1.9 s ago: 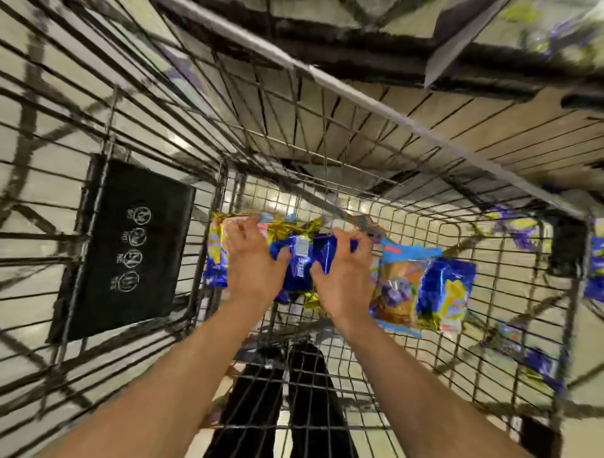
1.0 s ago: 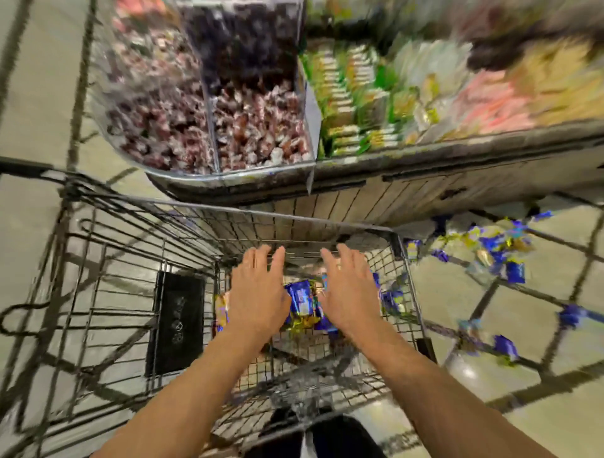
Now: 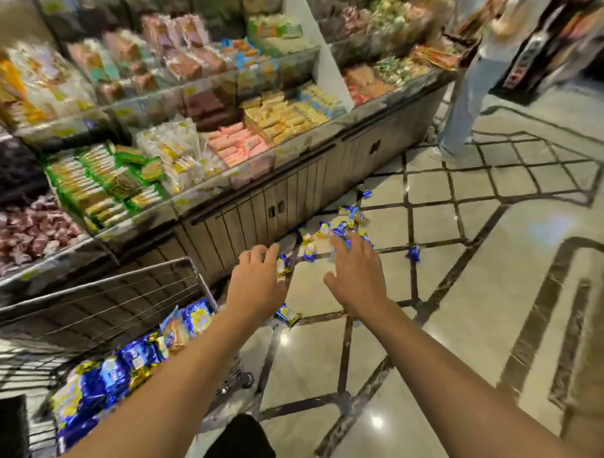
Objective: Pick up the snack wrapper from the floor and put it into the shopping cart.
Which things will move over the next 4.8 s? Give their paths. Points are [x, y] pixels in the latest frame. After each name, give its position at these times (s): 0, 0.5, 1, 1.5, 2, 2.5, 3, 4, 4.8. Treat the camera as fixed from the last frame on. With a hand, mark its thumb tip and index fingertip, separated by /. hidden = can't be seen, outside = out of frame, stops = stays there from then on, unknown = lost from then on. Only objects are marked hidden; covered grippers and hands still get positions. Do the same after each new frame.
clear and light-blue bread packet: [353, 307] [353, 307] [353, 307] [353, 307] [353, 307] [353, 307] [353, 308] [405, 228] [353, 288]
blue and gold snack packet: [382, 303] [382, 303] [382, 303] [382, 303] [382, 303] [382, 303] [377, 303] [426, 210] [365, 242]
left hand: [282, 280]/[274, 241] [364, 242]/[357, 214] [422, 225]/[412, 201] [423, 223]/[408, 206] [390, 249]/[380, 238] [364, 298]/[355, 288] [359, 308]/[352, 295] [412, 226]/[394, 207] [357, 277]/[326, 256]
right hand: [328, 270]/[335, 235] [410, 242]/[416, 216] [462, 226]/[467, 205] [462, 218]/[457, 202] [418, 249]/[413, 238] [383, 296]/[380, 286] [378, 307]/[372, 294] [423, 215]/[416, 196] [359, 251]/[337, 228]

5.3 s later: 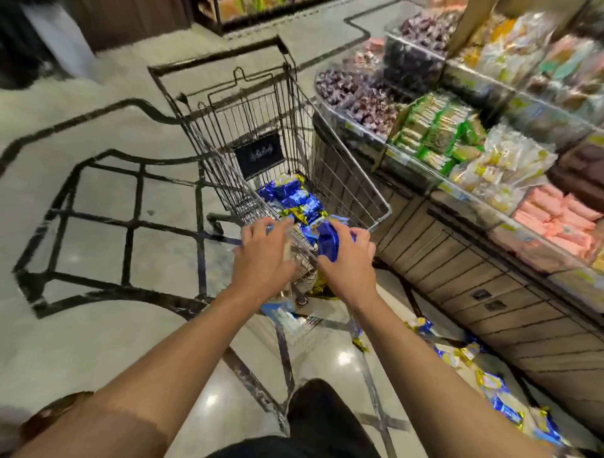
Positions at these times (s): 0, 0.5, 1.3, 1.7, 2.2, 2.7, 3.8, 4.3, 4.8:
clear and light-blue bread packet: [281, 269] [267, 188] [270, 144] [295, 158] [302, 187] [305, 197] stops
blue and gold snack packet: [328, 253] [303, 181] [308, 153] [325, 169] [321, 202] [320, 215] [314, 215] stops
left hand: [288, 260]/[287, 216] [277, 178]/[275, 146] [277, 140]/[286, 121] [300, 154]/[309, 139] [305, 186]/[316, 173] [309, 199]/[319, 187] [343, 183]/[362, 173] [388, 292]/[417, 280] [450, 322]/[474, 308]
right hand: [324, 254]/[330, 221] [299, 181]/[305, 159] [302, 149]/[318, 137] [322, 162]/[338, 152] [316, 194]/[332, 189] [315, 206]/[332, 204] [356, 193]/[379, 188] [414, 313]/[445, 307] [483, 344]/[511, 340]

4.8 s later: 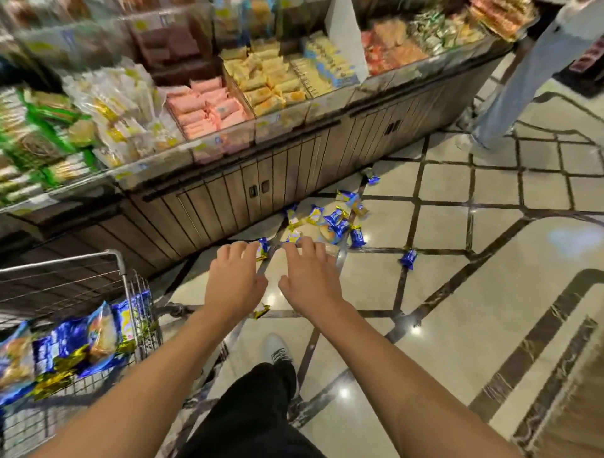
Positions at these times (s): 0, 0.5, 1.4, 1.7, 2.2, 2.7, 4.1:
blue and yellow snack packet: [260, 311] [260, 311] [260, 311] [260, 311] [251, 309] [246, 275] [228, 254]
blue and yellow snack packet: [262, 248] [262, 248] [262, 248] [262, 248] [262, 248] [259, 250] [243, 238]
left hand: [257, 282]/[253, 251] [243, 207]/[228, 186] [249, 253]/[234, 246] [257, 289]/[244, 285] [260, 302]/[245, 295] [252, 274]/[242, 263] [234, 249]/[216, 241]
right hand: [285, 270]/[288, 243] [274, 201]/[268, 182] [266, 233]/[259, 228] [263, 267]/[256, 262] [250, 277]/[242, 274] [255, 251]/[252, 243] [245, 243]/[232, 232]

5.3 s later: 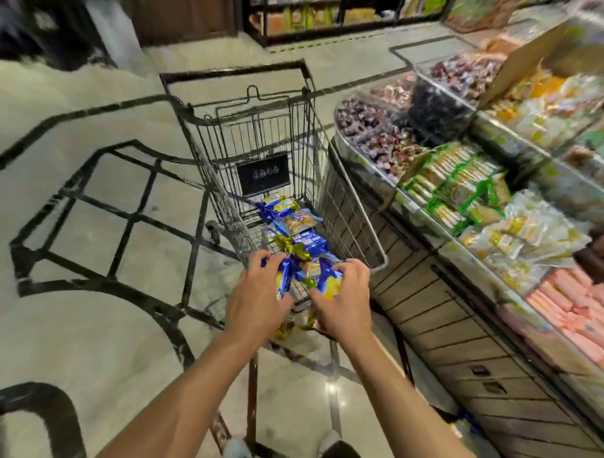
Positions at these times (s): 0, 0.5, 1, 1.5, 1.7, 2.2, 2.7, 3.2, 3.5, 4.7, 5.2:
blue and yellow snack packet: [280, 283] [245, 203] [277, 168] [292, 193] [292, 201] [288, 210] stops
blue and yellow snack packet: [329, 284] [287, 211] [302, 191] [308, 226] [309, 235] [309, 239] [305, 246] stops
left hand: [289, 293]/[283, 254] [254, 206]/[249, 178] [279, 171]/[284, 150] [295, 194]/[304, 181] [294, 203]/[304, 191] [295, 214]/[303, 202] [294, 198]/[305, 194] [315, 215]/[340, 211] [326, 289]/[359, 286] outside outside
right hand: [311, 291]/[331, 269] [271, 210]/[290, 196] [288, 181]/[305, 173] [303, 209]/[316, 208] [304, 220]/[316, 219] [306, 222]/[322, 223] [306, 214]/[322, 217] [323, 237]/[350, 238] [338, 323]/[378, 333] outside outside

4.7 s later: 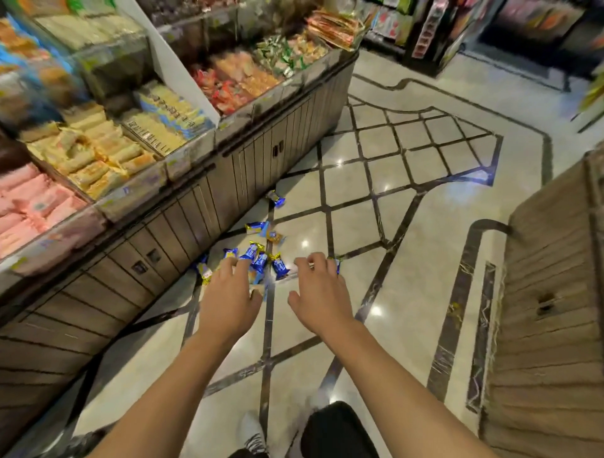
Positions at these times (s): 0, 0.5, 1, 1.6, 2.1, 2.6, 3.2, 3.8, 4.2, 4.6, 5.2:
clear and light-blue bread packet: hidden [248, 271] [248, 271] [248, 271] [247, 274] [245, 267] [234, 200] [186, 263] [111, 453] outside outside
blue and gold snack packet: [279, 267] [279, 267] [279, 267] [279, 267] [276, 264] [278, 260] [258, 195] [204, 224] [134, 375] outside outside
left hand: [256, 295]/[249, 267] [271, 226]/[259, 208] [253, 196]/[240, 184] [251, 243]/[241, 242] [254, 270]/[241, 262] [254, 265]/[244, 255] [246, 199]/[229, 185] [204, 254]/[164, 242] [140, 423]/[61, 452] outside unknown
right hand: [291, 287]/[295, 260] [303, 217]/[301, 203] [279, 193]/[279, 183] [270, 244]/[269, 236] [271, 269]/[270, 256] [273, 258]/[270, 251] [253, 191]/[248, 182] [196, 225]/[176, 213] [122, 387]/[77, 388] outside outside

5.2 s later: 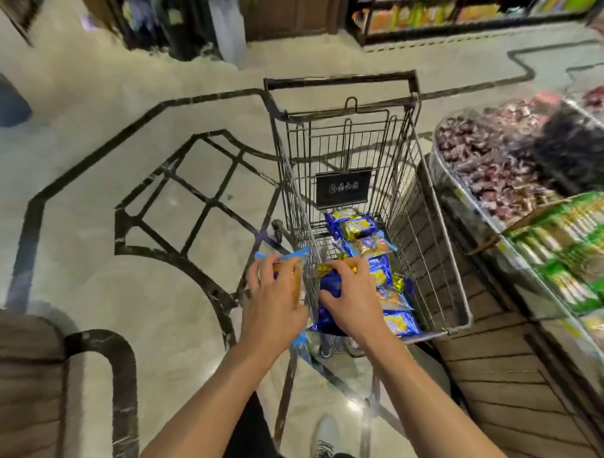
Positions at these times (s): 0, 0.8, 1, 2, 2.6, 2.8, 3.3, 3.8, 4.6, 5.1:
clear and light-blue bread packet: [286, 293] [348, 222] [368, 225] [378, 267] [378, 263] [378, 263] [378, 263] [378, 263] hidden hidden
blue and gold snack packet: [333, 295] [380, 257] [399, 262] [397, 313] [394, 309] [394, 309] [394, 309] [394, 309] hidden hidden
left hand: [298, 307]/[294, 259] [351, 227]/[371, 201] [370, 229]/[389, 208] [383, 274]/[399, 266] [392, 255]/[405, 252] [398, 250]/[417, 248] [429, 369]/[458, 381] outside outside outside
right hand: [323, 291]/[326, 262] [376, 249]/[391, 237] [397, 254]/[412, 245] [397, 294]/[412, 300] [398, 274]/[411, 277] [407, 268]/[421, 272] [445, 414]/[488, 444] outside unknown

